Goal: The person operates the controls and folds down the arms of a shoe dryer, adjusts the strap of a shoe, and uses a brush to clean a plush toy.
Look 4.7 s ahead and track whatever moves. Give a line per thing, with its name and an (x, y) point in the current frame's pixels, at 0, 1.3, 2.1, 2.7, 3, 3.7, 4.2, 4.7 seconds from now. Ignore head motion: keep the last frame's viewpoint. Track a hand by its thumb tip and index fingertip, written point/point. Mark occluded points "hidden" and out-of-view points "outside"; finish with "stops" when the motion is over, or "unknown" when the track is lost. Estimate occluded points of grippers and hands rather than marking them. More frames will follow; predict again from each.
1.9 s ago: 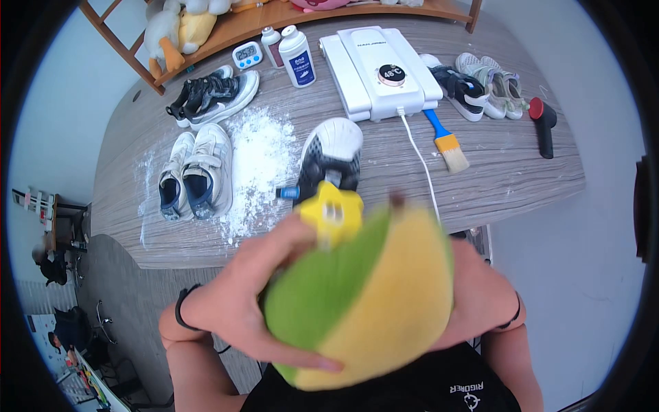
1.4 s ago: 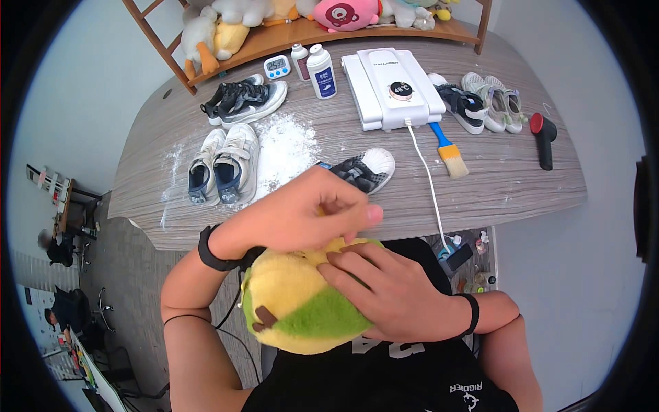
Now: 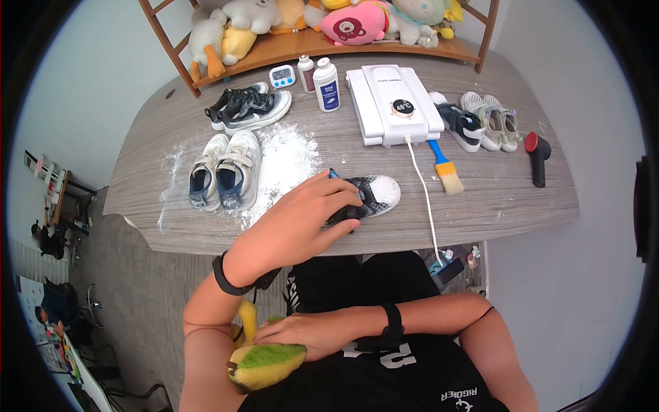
yellow and green mango plush: (266, 364) (271, 345) stops
yellow plush with grey cat face: (345, 3) (345, 3) (345, 3) outside outside (390, 69) (372, 136) (398, 143)
pink burger bear plush: (354, 24) (354, 24) (354, 24) (337, 36) (317, 68) stops
black and white strap sneaker: (360, 198) (342, 197) stops
left hand: (354, 224)/(355, 207) (319, 284)/(313, 279) (237, 242)/(240, 252) (245, 258)/(248, 259) (266, 263)/(261, 269) (325, 229)/(311, 204) (331, 207)/(321, 176) (331, 207)/(325, 182)
right hand: (290, 364)/(255, 353) (468, 70)/(470, 63) (346, 21)/outside outside outside (411, 93)/(411, 27) (401, 169)/(402, 143) (425, 174)/(401, 159)

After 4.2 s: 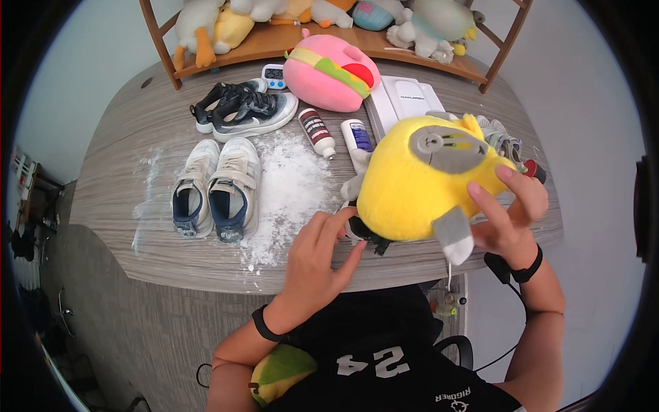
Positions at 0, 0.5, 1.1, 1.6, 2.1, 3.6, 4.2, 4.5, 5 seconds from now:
yellow plush with grey cat face: (427, 177) (446, 184) (293, 211) (319, 237) (313, 216) (288, 229) (305, 234) (309, 234) (304, 232)
pink burger bear plush: (331, 72) (331, 72) (331, 72) (331, 72) (331, 72) (331, 72) (328, 74) (350, 55) (321, 29)
black and white strap sneaker: (369, 233) (369, 233) (392, 232) (413, 231) (420, 226) (401, 259) stops
left hand: (358, 244)/(353, 212) (363, 248)/(358, 219) (293, 266)/(280, 222) (264, 269)/(285, 233) (279, 253)/(281, 225) (228, 257)/(272, 221) (239, 273)/(292, 241) (250, 271)/(302, 240) (249, 267)/(291, 234)
right hand: (454, 218)/(468, 196) (465, 217)/(458, 209) (406, 222)/(413, 166) (417, 249)/(396, 204) (423, 247)/(414, 195) (402, 120)/(410, 80) (333, 101)/(346, 39) (357, 77)/(360, 23) (376, 32)/outside

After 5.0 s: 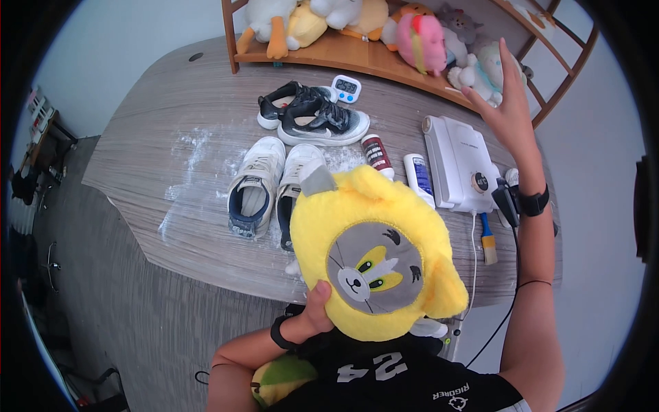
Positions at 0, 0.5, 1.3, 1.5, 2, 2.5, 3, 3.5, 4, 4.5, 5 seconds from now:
yellow plush with grey cat face: (371, 254) (375, 249) (376, 243) (385, 242) (353, 235) (354, 242) (418, 273) (422, 269) (432, 268) (436, 265) (430, 261)
black and white strap sneaker: (455, 290) (455, 290) (455, 290) (455, 290) (447, 292) (514, 264) (523, 256) stops
blue-handled paint brush: (487, 239) (487, 239) (487, 239) (487, 239) (487, 239) (487, 239) (487, 239) (487, 239) (490, 250) (521, 270) (502, 276)
left hand: (317, 281)/(350, 252) (325, 269)/(350, 244) (325, 258)/(350, 236) (342, 263)/(355, 240) (306, 272)/(324, 239) (301, 276)/(314, 242) (405, 286)/(387, 257) (387, 270)/(375, 263) (419, 302)/(428, 251) (423, 302)/(437, 259) (425, 303)/(435, 265)
right hand: (467, 86)/(500, 41) (475, 147)/(502, 96) (482, 196)/(487, 179) (480, 206)/(485, 188) (426, 318)/(446, 250) (505, 285)/(528, 250) (512, 267)/(540, 245) (491, 255)/(507, 241) (486, 263)/(497, 263) (502, 270)/(502, 262) (462, 277)/(471, 266)

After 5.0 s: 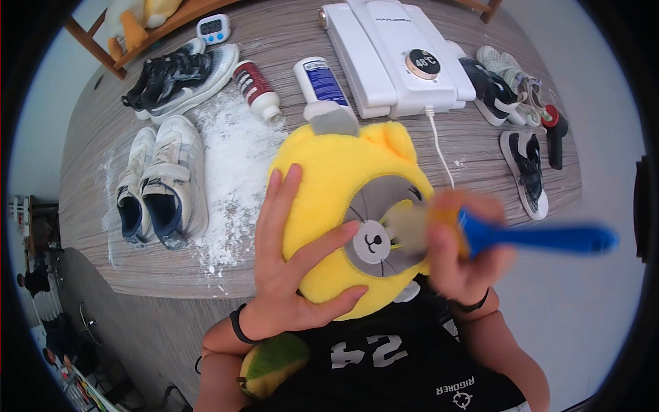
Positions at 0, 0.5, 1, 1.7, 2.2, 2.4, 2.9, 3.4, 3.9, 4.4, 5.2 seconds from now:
yellow plush with grey cat face: (350, 216) (347, 220) (349, 221) (349, 227) (349, 248) (356, 244) (357, 224) (354, 224) (358, 220) (360, 216) (363, 218)
blue-handled paint brush: (489, 233) (481, 239) (481, 265) (489, 246) (503, 246) (505, 244) (469, 217) (450, 174) (453, 192) (463, 194) (480, 178)
left hand: (359, 281)/(353, 225) (359, 282)/(352, 225) (359, 282)/(351, 225) (338, 282)/(336, 214) (321, 271)/(328, 204) (349, 259)/(355, 182) (384, 268)/(379, 171) (377, 277)/(371, 178) (369, 276)/(363, 179) stops
right hand: (409, 238)/(418, 219) (423, 220)/(443, 199) (417, 238)/(432, 213) (443, 205)/(455, 200) (443, 203)/(455, 200) (446, 201)/(456, 196) (424, 186)/(417, 169) (397, 183)/(402, 171) (430, 181)/(414, 174) (465, 180)/(431, 154) (455, 150)/(433, 145)

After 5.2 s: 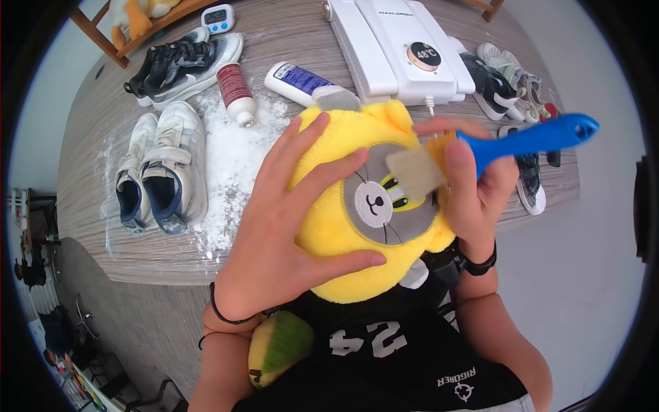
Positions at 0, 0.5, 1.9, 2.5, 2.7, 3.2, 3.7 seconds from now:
blue-handled paint brush: (479, 151) (493, 142) (492, 145) (489, 144) (485, 158) (497, 139) (482, 165)
right hand: (454, 135)/(433, 130) (457, 126)/(437, 113) (452, 130)/(435, 134) (457, 131)/(433, 125) (461, 134)/(434, 127) (471, 127)/(440, 122) (452, 150)/(428, 137)

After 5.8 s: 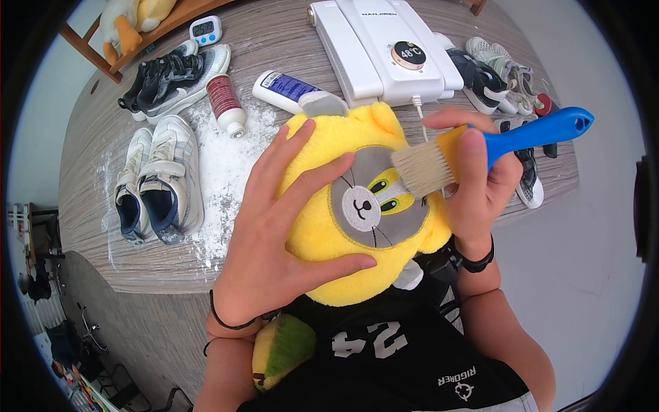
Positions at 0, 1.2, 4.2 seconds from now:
right hand: (456, 125)/(431, 121) (444, 128)/(424, 136) (430, 136)/(422, 131)

